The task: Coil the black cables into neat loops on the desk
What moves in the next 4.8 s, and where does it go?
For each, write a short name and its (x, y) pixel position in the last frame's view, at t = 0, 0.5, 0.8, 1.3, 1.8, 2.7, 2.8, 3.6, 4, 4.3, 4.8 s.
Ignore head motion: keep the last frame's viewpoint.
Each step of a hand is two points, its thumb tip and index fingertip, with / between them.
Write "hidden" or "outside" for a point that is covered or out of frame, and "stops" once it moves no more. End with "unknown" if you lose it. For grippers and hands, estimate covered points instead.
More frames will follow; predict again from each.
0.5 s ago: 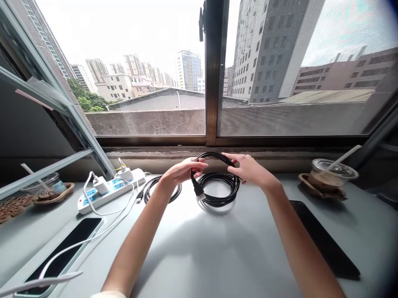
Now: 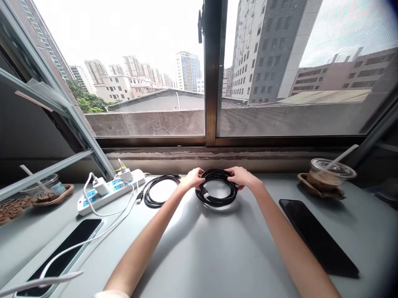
left hand: (204, 181)/(204, 174) (209, 177)/(208, 166) (210, 183)/(210, 170) (203, 182)/(207, 172) (203, 179)/(207, 170) (206, 177)/(204, 176) (206, 177)/(204, 176) (187, 182)/(179, 189) unknown
right hand: (230, 181)/(223, 172) (230, 183)/(224, 175) (231, 180)/(225, 173) (229, 180)/(224, 172) (228, 177)/(223, 171) (220, 174)/(221, 172) (221, 174)/(222, 173) (233, 163)/(230, 164) (235, 160)/(231, 162) (242, 157)/(239, 158) (235, 160)/(232, 163)

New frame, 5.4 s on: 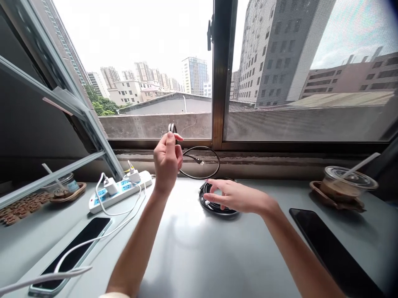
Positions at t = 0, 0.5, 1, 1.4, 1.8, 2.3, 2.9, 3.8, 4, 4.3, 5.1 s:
black coiled cable: (192, 156) (199, 155) (221, 152) (235, 145) (236, 151) (237, 156) (218, 158) (255, 170) (240, 172) (226, 180) (220, 156)
left hand: (174, 131)/(181, 143) (178, 138)/(183, 157) (159, 136)/(170, 153) (167, 133)/(171, 148) (183, 135)/(187, 144) (165, 129)/(175, 148) (168, 156)/(183, 176) (227, 171)/(217, 145) (227, 161)/(215, 131) (208, 148)/(206, 173) (218, 149)/(210, 165)
right hand: (204, 194)/(206, 191) (252, 138)/(238, 163) (320, 127)/(302, 135) (343, 120)/(302, 115) (358, 111)/(309, 111) (382, 110)/(319, 114) (268, 138)/(250, 129) (252, 154)/(239, 143) (246, 172)/(233, 157) (231, 171)/(227, 154) (261, 148)/(244, 152)

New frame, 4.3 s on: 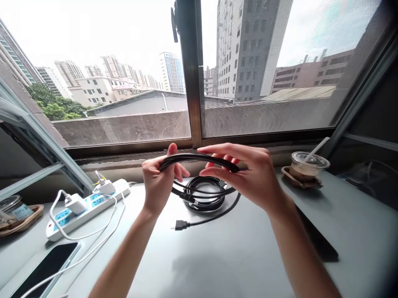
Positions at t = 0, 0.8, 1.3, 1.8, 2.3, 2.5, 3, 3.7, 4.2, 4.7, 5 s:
black coiled cable: (200, 182) (201, 155) (202, 143) (201, 158) (209, 138) (201, 145) (202, 158) (211, 162) (209, 166) (197, 169) (196, 177)
left hand: (180, 150)/(181, 178) (194, 150)/(187, 167) (208, 160)/(205, 174) unknown
right hand: (203, 173)/(197, 155) (228, 147)/(213, 152) (246, 134)/(221, 125) (223, 163)/(213, 159) (242, 139)/(234, 134) (232, 132)/(231, 120) (219, 144)/(226, 116) (228, 143)/(228, 129) (219, 145)/(211, 140) (216, 151)/(203, 143) (203, 167)/(197, 159)

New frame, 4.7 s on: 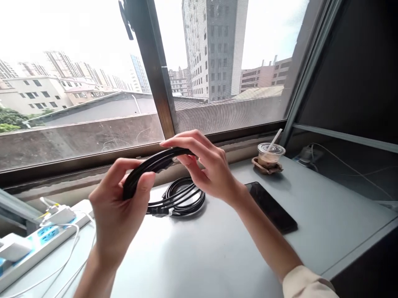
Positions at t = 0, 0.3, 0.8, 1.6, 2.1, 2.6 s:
black coiled cable: (162, 178) (161, 187) (170, 198) (184, 190) stops
left hand: (156, 175)/(147, 175) (148, 187)/(146, 186) (146, 159)/(146, 193) (168, 184)/(167, 185) (171, 188)/(166, 195) (157, 188)/(155, 195)
right hand: (178, 157)/(164, 150) (163, 177)/(158, 169) (156, 185)/(155, 167) (189, 177)/(183, 170) (191, 179)/(187, 174) (198, 170)/(200, 172)

